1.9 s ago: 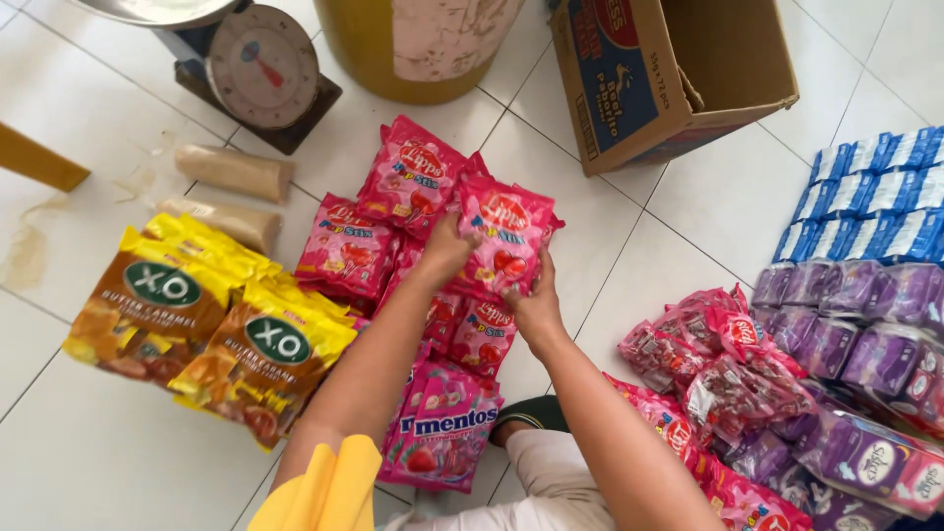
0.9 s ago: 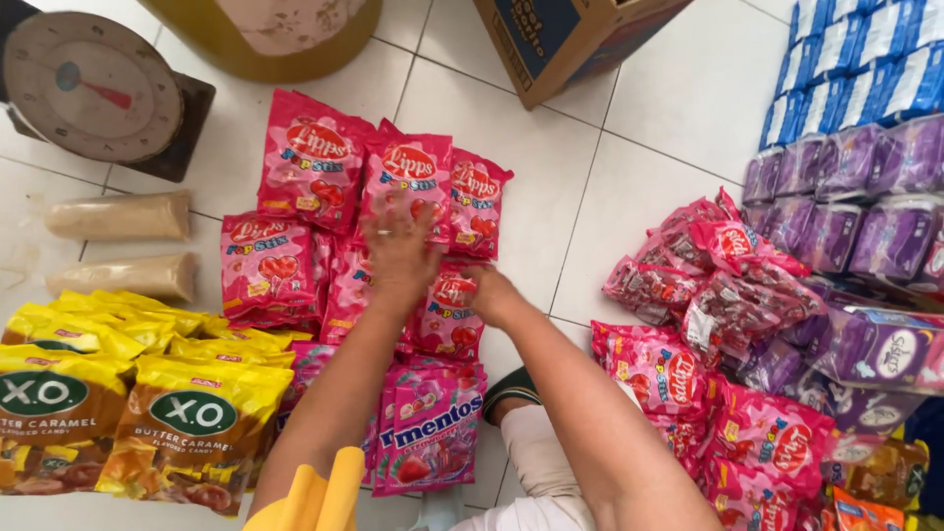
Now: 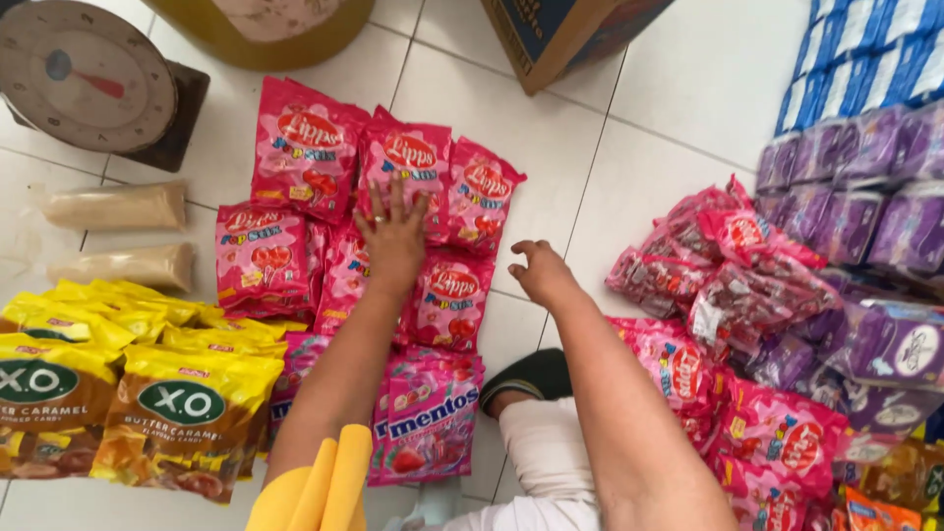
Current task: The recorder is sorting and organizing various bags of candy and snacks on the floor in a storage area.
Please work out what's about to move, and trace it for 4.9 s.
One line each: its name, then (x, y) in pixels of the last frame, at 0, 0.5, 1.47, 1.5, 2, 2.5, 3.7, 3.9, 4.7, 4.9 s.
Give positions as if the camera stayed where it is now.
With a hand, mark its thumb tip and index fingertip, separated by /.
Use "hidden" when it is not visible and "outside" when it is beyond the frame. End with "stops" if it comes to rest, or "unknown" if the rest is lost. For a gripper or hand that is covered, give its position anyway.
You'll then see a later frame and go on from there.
pink Lipps Pop Stix candy bag: hidden hidden (783, 520) (783, 520) (783, 520) (783, 520) (809, 461) (811, 467) outside outside
left hand: (420, 222)/(423, 190) (308, 240)/(241, 218) (363, 261)/(316, 240) (361, 263)/(314, 242) (617, 333)/(625, 318) (932, 520)/(917, 507) (765, 465)/(772, 452) (776, 451)/(786, 431) outside/(929, 462) (926, 447)/(902, 416)
right hand: (511, 269)/(513, 251) (514, 280)/(518, 262) (513, 285)/(514, 262) (512, 286)/(512, 263) (612, 343)/(611, 329) (916, 526)/(904, 505) (777, 464)/(786, 468) (787, 467)/(791, 470) outside (928, 453)/(915, 431)

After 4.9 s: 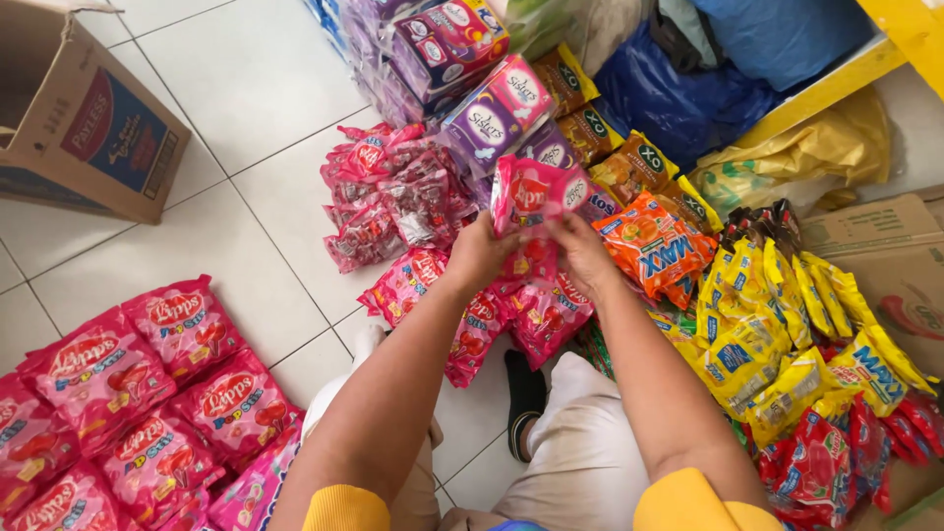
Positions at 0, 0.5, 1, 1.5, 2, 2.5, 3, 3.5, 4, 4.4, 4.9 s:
pink Lipps Pop Stix candy bag: (531, 211) (504, 231) (453, 219) (515, 251) (508, 233) (465, 225) (313, 278) (184, 340) (158, 352) stops
left hand: (524, 236)/(507, 228) (488, 251)/(467, 239) (452, 235)/(440, 227) (509, 257)/(507, 238) (502, 233)/(501, 220) (462, 217)/(440, 203) (307, 301)/(270, 274) (165, 373)/(131, 365) (148, 391)/(104, 386) (223, 364)/(193, 333) (301, 319)/(288, 302)
right hand: (545, 229)/(542, 217) (543, 254)/(557, 238) (567, 222)/(568, 212) (555, 216)/(553, 210) (532, 233)/(527, 217) (482, 257)/(473, 246) (337, 343)/(331, 274) (220, 371)/(209, 347) (236, 378)/(230, 350) (273, 385)/(271, 365) (315, 329)/(308, 304)

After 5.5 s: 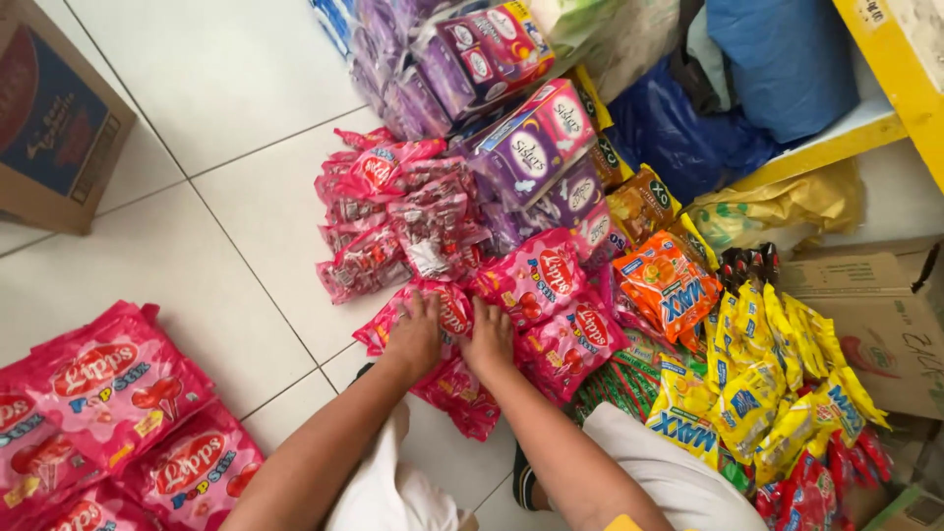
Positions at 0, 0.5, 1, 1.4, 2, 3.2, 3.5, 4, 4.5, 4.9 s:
pink Lipps Pop Stix candy bag: (423, 322) (470, 311) (591, 346) (582, 296) (562, 318) (587, 355) (606, 352) (523, 243) (244, 413) outside
left hand: (441, 336)/(429, 292) (470, 337)/(451, 279) (577, 370)/(585, 335) (559, 278)/(557, 269) (556, 314)/(547, 288) (552, 328)/(555, 314) (601, 358)/(571, 313) (557, 264)/(531, 254) (194, 373)/(211, 319) outside
right hand: (457, 332)/(478, 294) (493, 332)/(505, 313) (619, 365)/(616, 331) (602, 305)/(596, 289) (498, 388)/(498, 393) (612, 377)/(620, 352) (642, 378)/(642, 354) unknown

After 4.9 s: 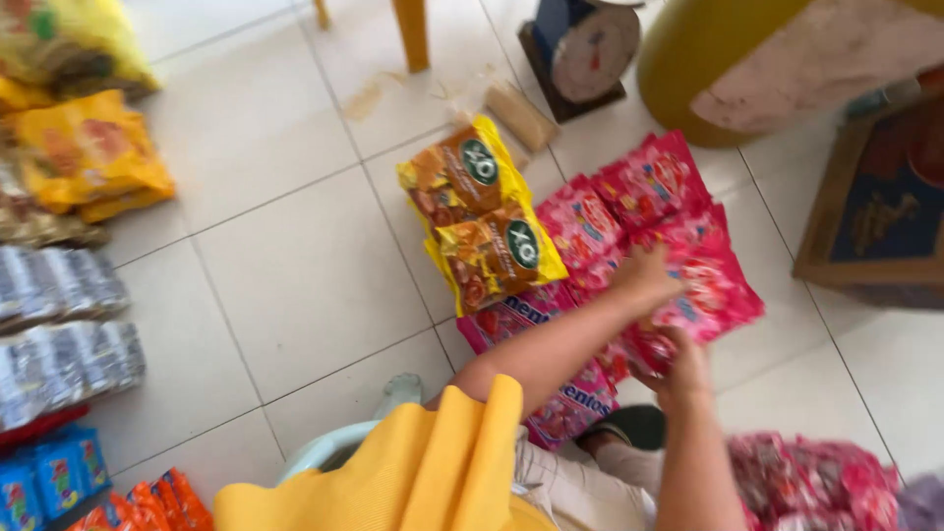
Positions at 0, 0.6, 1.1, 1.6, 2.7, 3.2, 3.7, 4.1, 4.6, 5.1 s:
pink Lipps Pop Stix candy bag: (690, 295) (621, 268) (616, 265) stops
left hand: (688, 285)/(661, 252) (619, 279)/(602, 237) (616, 304)/(624, 250) (602, 308)/(623, 257) outside outside outside outside outside outside
right hand: (669, 328)/(658, 326) (595, 322)/(618, 300) (583, 327)/(600, 312) (628, 322)/(654, 305) outside outside outside outside outside outside

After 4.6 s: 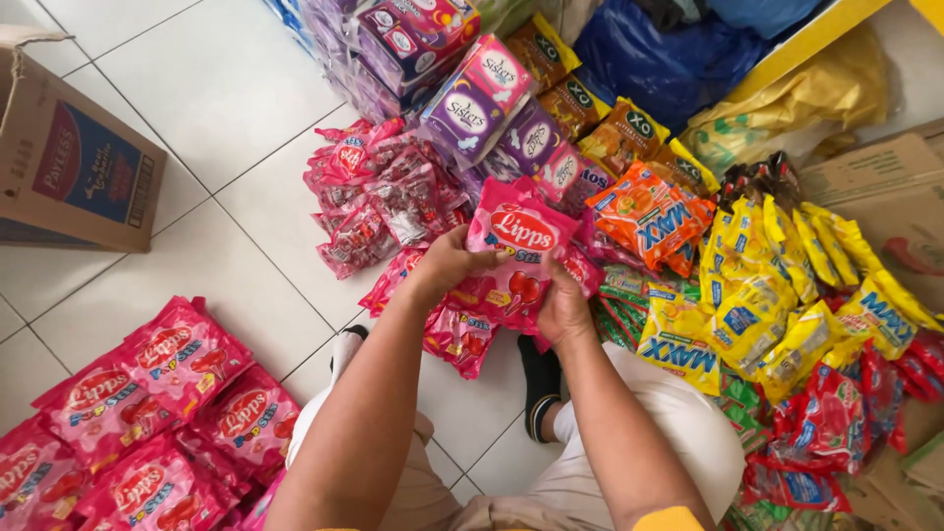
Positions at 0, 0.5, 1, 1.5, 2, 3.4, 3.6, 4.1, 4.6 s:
pink Lipps Pop Stix candy bag: (513, 254) (480, 258) (476, 244) (455, 226) (529, 239) (491, 243) (450, 241) (254, 371) (248, 420)
left hand: (502, 254)/(494, 235) (481, 269)/(454, 239) (480, 273)/(449, 229) (457, 257)/(426, 219) (489, 238)/(484, 210) (456, 271)/(419, 221) (399, 285)/(372, 241) (211, 470)/(141, 437) (231, 475)/(183, 464)
right hand: (551, 254)/(528, 240) (498, 266)/(493, 253) (506, 259)/(507, 266) (542, 243)/(559, 235) (567, 253)/(575, 226) (498, 310)/(493, 278) (456, 338)/(452, 278) (284, 445)/(250, 394) (256, 461)/(241, 417)

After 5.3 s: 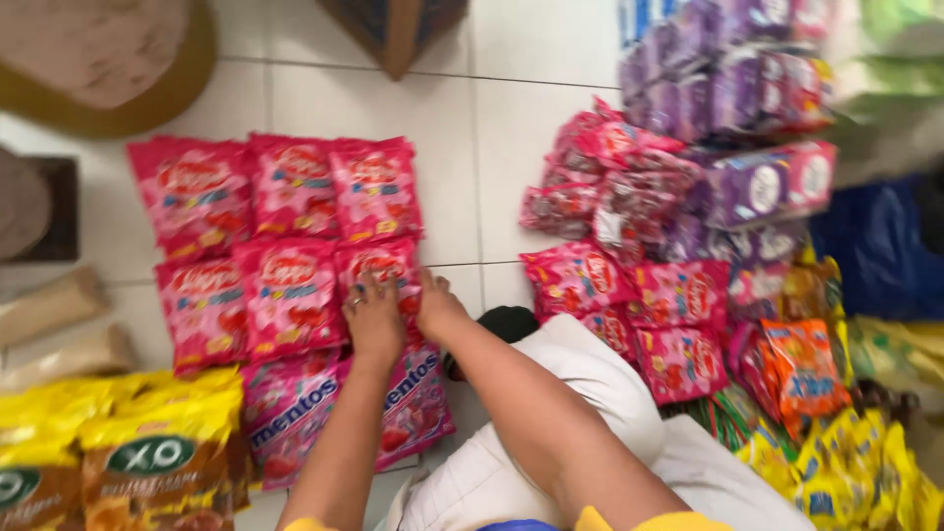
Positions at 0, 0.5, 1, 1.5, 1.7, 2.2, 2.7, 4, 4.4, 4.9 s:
pink Lipps Pop Stix candy bag: (680, 363) (680, 363) (680, 363) (687, 327) (700, 321) (827, 335) (862, 347) (750, 293) (837, 313) (726, 296)
left hand: (390, 307)/(385, 273) (554, 275)/(556, 261) (743, 326)/(741, 309) (683, 341)/(671, 323) (701, 340)/(692, 329) (833, 342)/(806, 290) (865, 345)/(864, 321) (749, 297)/(748, 264) (806, 333)/(811, 275) (719, 307)/(724, 261)
right hand: (426, 313)/(426, 266) (577, 281)/(567, 253) (695, 324)/(691, 326) (677, 337)/(679, 352) (696, 332)/(699, 336) (824, 365)/(828, 341) (691, 382)/(668, 373) (442, 463)/(436, 451) (578, 372)/(581, 373) (637, 343)/(644, 347)

